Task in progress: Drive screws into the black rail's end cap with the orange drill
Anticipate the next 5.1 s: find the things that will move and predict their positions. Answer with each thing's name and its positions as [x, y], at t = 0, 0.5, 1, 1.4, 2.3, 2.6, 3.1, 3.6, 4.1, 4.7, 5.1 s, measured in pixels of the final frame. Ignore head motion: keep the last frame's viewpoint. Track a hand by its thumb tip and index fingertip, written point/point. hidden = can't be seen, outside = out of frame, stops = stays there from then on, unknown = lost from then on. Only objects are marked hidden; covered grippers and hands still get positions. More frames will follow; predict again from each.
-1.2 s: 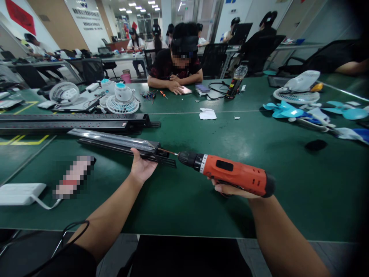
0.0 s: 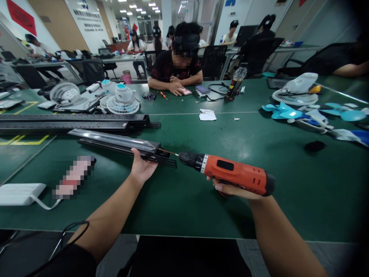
orange cordless drill: [230, 172] [230, 170] [230, 172] [230, 169] [230, 171] [230, 171] [230, 172] [229, 171] [228, 169] [224, 166] [224, 165]

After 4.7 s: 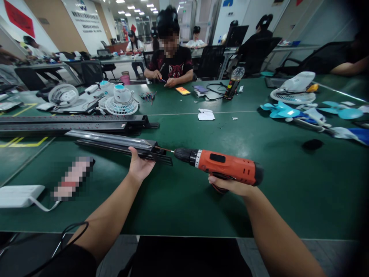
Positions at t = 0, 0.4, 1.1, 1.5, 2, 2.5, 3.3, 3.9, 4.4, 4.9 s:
orange cordless drill: [222, 165] [222, 165] [222, 165] [220, 158] [218, 156] [220, 158] [222, 161] stops
right hand: [207, 178]/[204, 175] [207, 177]/[205, 173] [207, 176]/[203, 171] [206, 170]/[205, 169] [207, 169]/[204, 165] [207, 171]/[209, 171] [208, 173]/[209, 171] [208, 175]/[210, 176] [209, 180]/[203, 175] [209, 178]/[203, 173]

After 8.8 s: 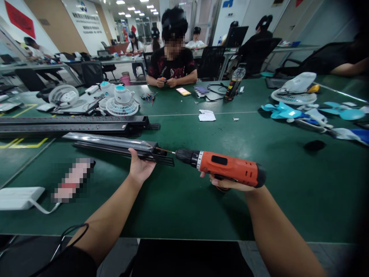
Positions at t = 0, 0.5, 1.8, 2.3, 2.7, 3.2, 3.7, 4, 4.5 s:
right hand: [212, 182]/[203, 177] [211, 179]/[205, 174] [209, 183]/[205, 178] [208, 180]/[213, 183] [209, 177]/[212, 181] [209, 185]/[204, 180] [211, 182]/[207, 180] [210, 181]/[207, 179] [211, 176]/[206, 168]

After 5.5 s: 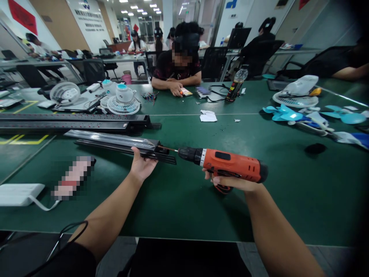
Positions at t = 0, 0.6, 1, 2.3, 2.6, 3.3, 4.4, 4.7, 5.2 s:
right hand: [213, 179]/[206, 173] [211, 175]/[210, 174] [212, 175]/[213, 176] [211, 179]/[212, 179] [211, 180]/[212, 180] [212, 176]/[214, 179] [214, 178]/[214, 179] [214, 179]/[216, 179] [216, 178]/[214, 174]

